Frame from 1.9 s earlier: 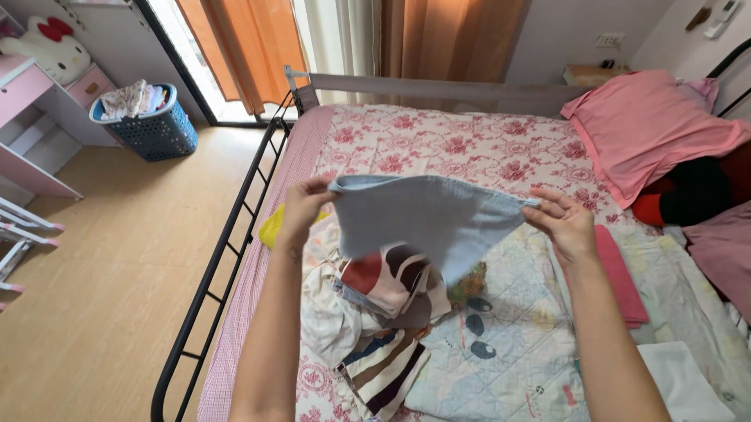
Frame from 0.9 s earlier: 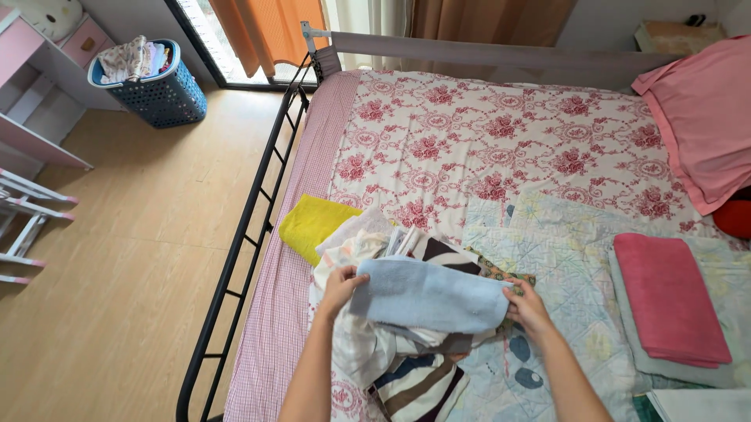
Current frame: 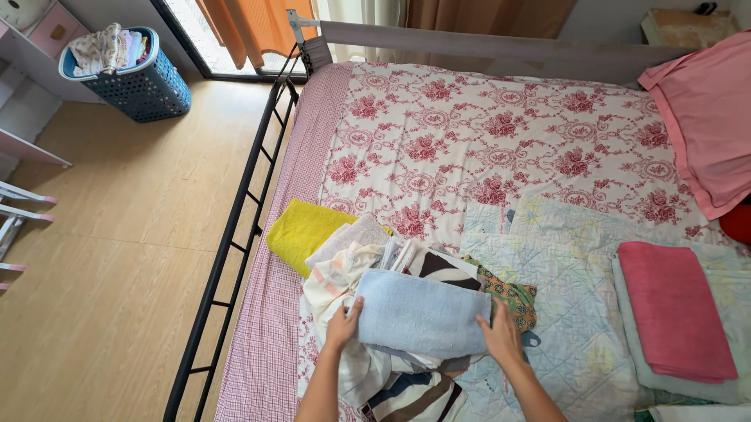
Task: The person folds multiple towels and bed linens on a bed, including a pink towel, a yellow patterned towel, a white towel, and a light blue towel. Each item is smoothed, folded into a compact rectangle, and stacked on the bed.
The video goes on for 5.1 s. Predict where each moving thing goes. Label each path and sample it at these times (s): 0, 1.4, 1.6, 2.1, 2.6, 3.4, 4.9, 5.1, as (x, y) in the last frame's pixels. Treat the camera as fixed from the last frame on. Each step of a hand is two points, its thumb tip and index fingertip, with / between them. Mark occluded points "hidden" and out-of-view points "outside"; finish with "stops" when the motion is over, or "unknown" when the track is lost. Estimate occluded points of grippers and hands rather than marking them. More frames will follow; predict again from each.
light blue towel: (422, 314) outside outside outside (515, 414) (482, 348) outside outside
left hand: (363, 299)/(354, 312) outside outside outside (503, 399)/(506, 376) (450, 369)/(453, 336) outside outside
right hand: (477, 313)/(498, 293) outside outside outside/(724, 365) (596, 398)/(554, 372) (505, 377)/(510, 340) outside/(575, 407) outside

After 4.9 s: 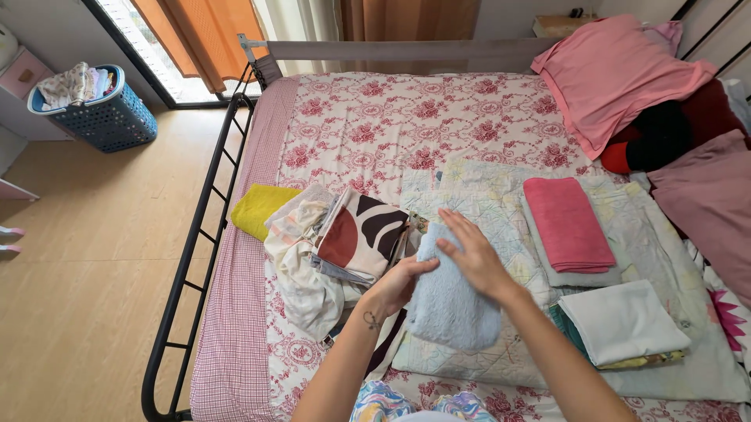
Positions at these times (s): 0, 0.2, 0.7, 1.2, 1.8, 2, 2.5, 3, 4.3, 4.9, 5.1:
light blue towel: (454, 293) (453, 291) (448, 271) (453, 278) (441, 250) (443, 255) (487, 286) (509, 228) stops
left hand: (434, 258)/(444, 257) (428, 251)/(442, 259) (440, 237)/(457, 250) (453, 266)/(455, 251) (411, 235)/(412, 231) (419, 230)/(417, 226) (436, 262)/(414, 254) (457, 259)/(437, 255) (341, 260)/(341, 253) (308, 226)/(306, 221) (291, 216)/(281, 213)
right hand: (439, 246)/(439, 216) (452, 252)/(451, 235) (468, 271)/(472, 257) (473, 264)/(472, 252) (481, 246)/(476, 236) (482, 252)/(479, 240) (519, 273)/(521, 267) (547, 228)/(541, 236) (344, 254)/(337, 251) (314, 223)/(314, 215) (319, 214)/(321, 205)

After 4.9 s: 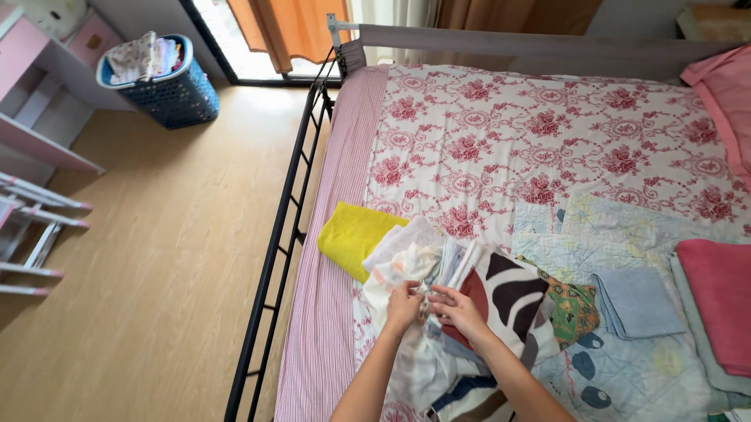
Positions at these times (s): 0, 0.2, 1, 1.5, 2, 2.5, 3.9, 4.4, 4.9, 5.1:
yellow towel: (356, 237) (356, 237) (360, 232) (381, 138) (599, 394) outside outside outside outside outside
left hand: (419, 296)/(414, 284) (393, 270)/(378, 261) (369, 236)/(368, 247) (360, 163)/(370, 151) (540, 345)/(516, 331) outside outside outside outside outside
right hand: (437, 305)/(432, 288) (440, 289)/(439, 273) (464, 295)/(463, 273) (483, 269)/(479, 248) (667, 345)/(694, 313) outside outside unknown

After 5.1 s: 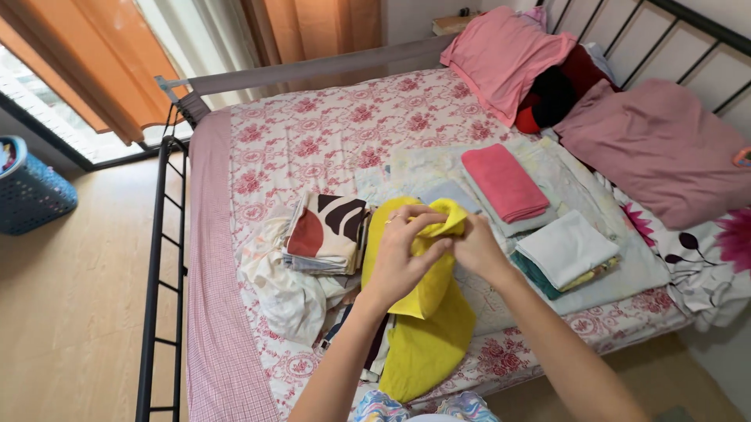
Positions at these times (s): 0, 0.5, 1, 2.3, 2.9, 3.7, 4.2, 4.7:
yellow towel: (420, 293) (427, 274) (412, 264) (409, 289) (403, 291) (405, 296) (419, 297) (420, 293)
left hand: (447, 244)/(440, 217) (367, 197)/(363, 195) (220, 229)/(218, 227) (423, 270)/(425, 260) (404, 274)/(409, 262) (402, 263)/(397, 248) (414, 202)/(415, 184) (427, 205)/(402, 176)
right hand: (438, 233)/(433, 212) (464, 233)/(472, 191) (645, 210)/(640, 201) (434, 268)/(434, 257) (420, 278)/(415, 259) (413, 287)/(405, 264) (428, 212)/(418, 183) (444, 176)/(451, 166)

